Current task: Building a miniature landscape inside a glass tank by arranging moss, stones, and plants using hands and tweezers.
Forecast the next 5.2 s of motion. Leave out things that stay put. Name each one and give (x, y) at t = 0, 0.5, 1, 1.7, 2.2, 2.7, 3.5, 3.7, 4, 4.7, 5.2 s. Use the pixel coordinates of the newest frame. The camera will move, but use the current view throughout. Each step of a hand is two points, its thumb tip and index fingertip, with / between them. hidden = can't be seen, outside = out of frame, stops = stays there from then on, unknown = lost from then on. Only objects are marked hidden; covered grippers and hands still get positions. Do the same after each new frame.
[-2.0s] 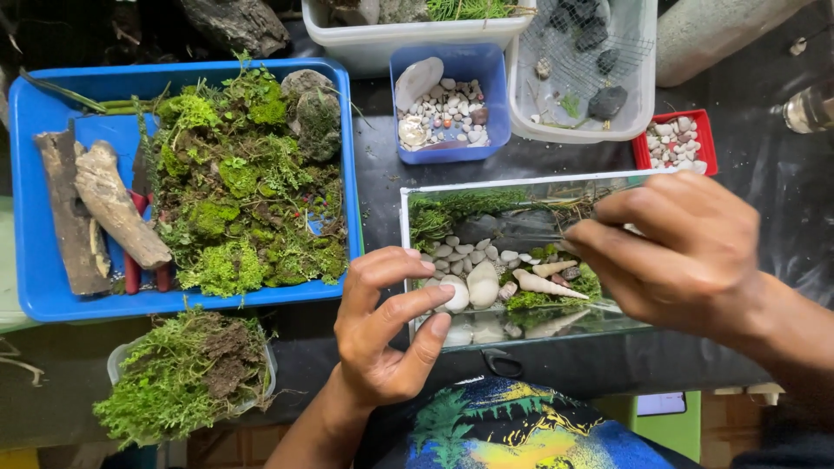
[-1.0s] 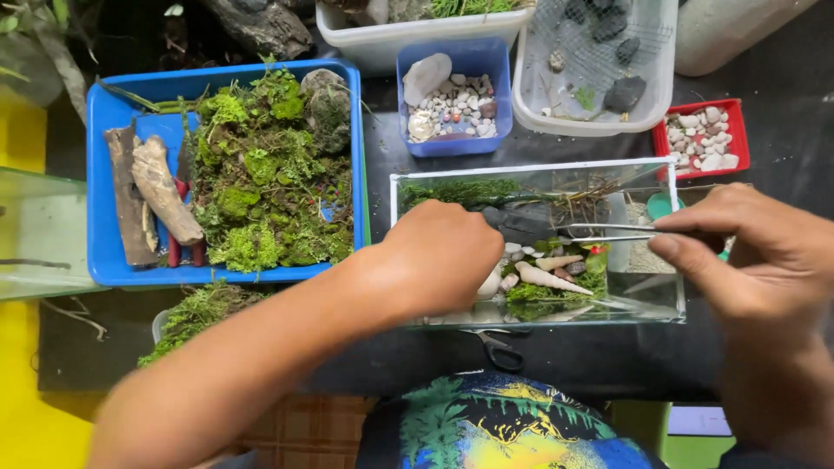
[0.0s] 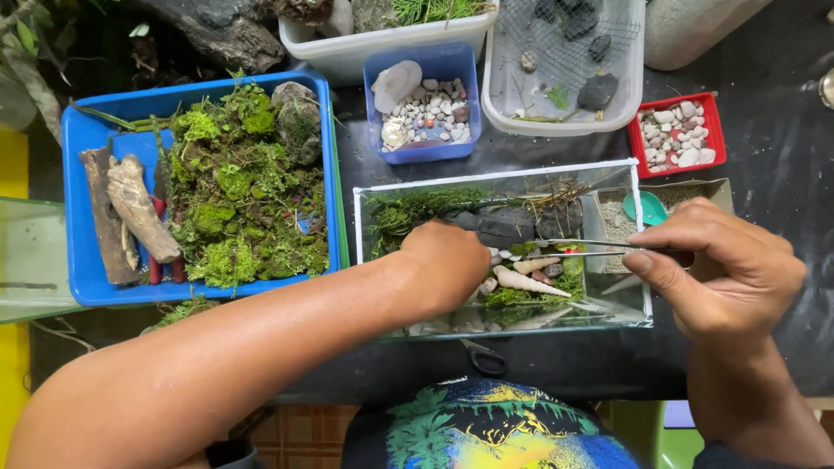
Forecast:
metal tweezers: (612, 249) (624, 276) (592, 298) (576, 269) hidden hidden hidden hidden hidden (614, 251) (570, 259)
left hand: (447, 272)/(450, 287) (486, 263)/(483, 268) (483, 268)/(478, 276) (470, 270)/(464, 270) (463, 293)/(443, 298) (465, 294)/(441, 300) (462, 291)/(458, 279) (464, 289)/(460, 277) (463, 290)/(450, 285) (454, 297)/(459, 292) (271, 234)/(284, 208)
right hand: (622, 246)/(640, 240) (631, 279)/(653, 273) (605, 303)/(630, 298) (590, 266)/(608, 275) (540, 223)/(555, 233) (566, 233)/(568, 251) (547, 239)/(558, 240) (540, 223)/(556, 227) (523, 209)/(548, 223) (624, 260)/(639, 247) (586, 264)/(593, 251)

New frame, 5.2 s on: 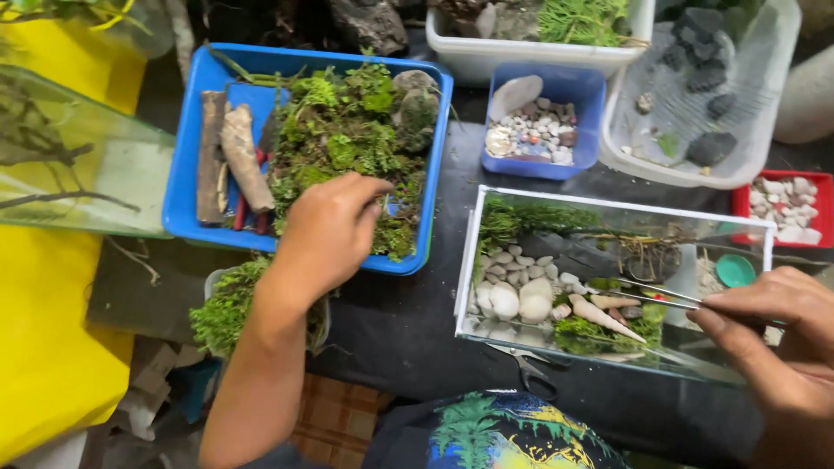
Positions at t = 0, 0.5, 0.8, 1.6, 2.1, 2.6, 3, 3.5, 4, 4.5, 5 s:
metal tweezers: (678, 300) (673, 297) (676, 298) (696, 301) (698, 301) (476, 177) (401, 178) (403, 172) (405, 167) (408, 160) hidden
left hand: (374, 207)/(390, 185) (356, 196)/(370, 205) (358, 195)/(372, 202) (368, 193)/(382, 188) (357, 194)/(372, 188) (400, 255)/(407, 244) (402, 262)/(410, 253) (403, 258)/(412, 251) (406, 258)/(413, 250) (410, 258)/(417, 249) (417, 265)/(416, 252)
right hand: (695, 308)/(707, 298) (692, 310)/(715, 301) (695, 316)/(716, 304) (730, 318)/(754, 311) (738, 325)/(767, 334) (504, 181)/(501, 161) (418, 158)/(432, 172) (420, 162)/(414, 170) (422, 162)/(414, 174) (464, 150)/(448, 162) (743, 316)/(684, 306)

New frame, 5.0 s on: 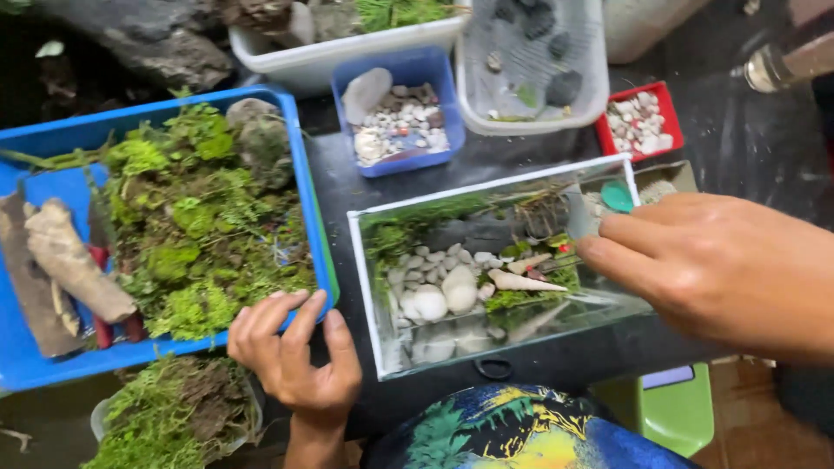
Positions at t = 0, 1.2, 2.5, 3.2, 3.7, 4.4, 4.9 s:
metal tweezers: hidden hidden (285, 204) (275, 200) (324, 184) (409, 199) (422, 202)
tiny red plant sprig: hidden hidden hidden hidden (267, 224) (338, 252) (322, 254)
left hand: (328, 312)/(323, 298) (361, 306)/(363, 293) (366, 306)/(369, 297) (365, 306)/(370, 299) (356, 317)/(351, 295) (335, 268)/(346, 261) (313, 275)/(320, 263)
right hand: (646, 253)/(595, 260) (600, 261)/(609, 266) (321, 173)/(326, 182) (302, 154)/(330, 178) (342, 175)/(343, 176) (424, 216)/(406, 189) (430, 212)/(411, 193)

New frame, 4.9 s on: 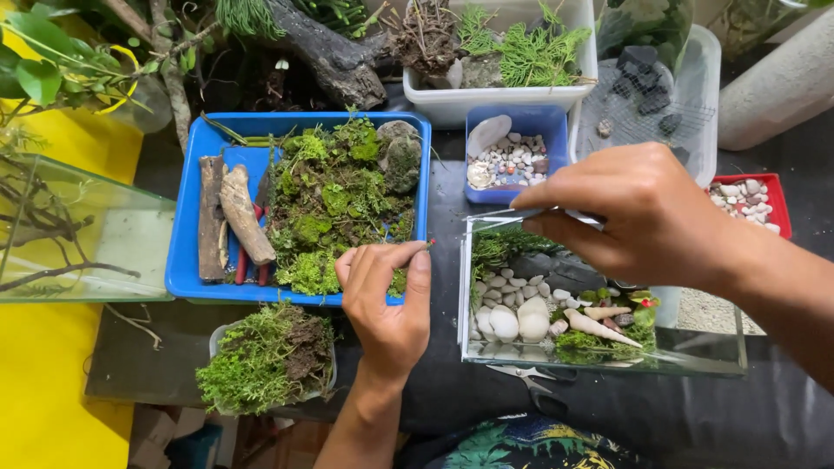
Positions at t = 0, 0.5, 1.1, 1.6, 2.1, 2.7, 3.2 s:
metal tweezers: (524, 215) (514, 238) (523, 257) (591, 271) (662, 312) (666, 243) (414, 205)
tiny red plant sprig: (431, 242) (480, 257) hidden hidden hidden hidden hidden
left hand: (422, 256)/(427, 250) (475, 265)/(479, 263) (493, 271)/(495, 269) (465, 271)/(467, 271) (455, 269)/(457, 269) (367, 248)/(356, 221) (389, 265)/(396, 248)
right hand: (528, 224)/(517, 206) (511, 279)/(493, 238) (511, 277)/(518, 277) (602, 278)/(590, 271) (708, 316)/(675, 296) (700, 264)/(693, 240) (425, 192)/(443, 191)

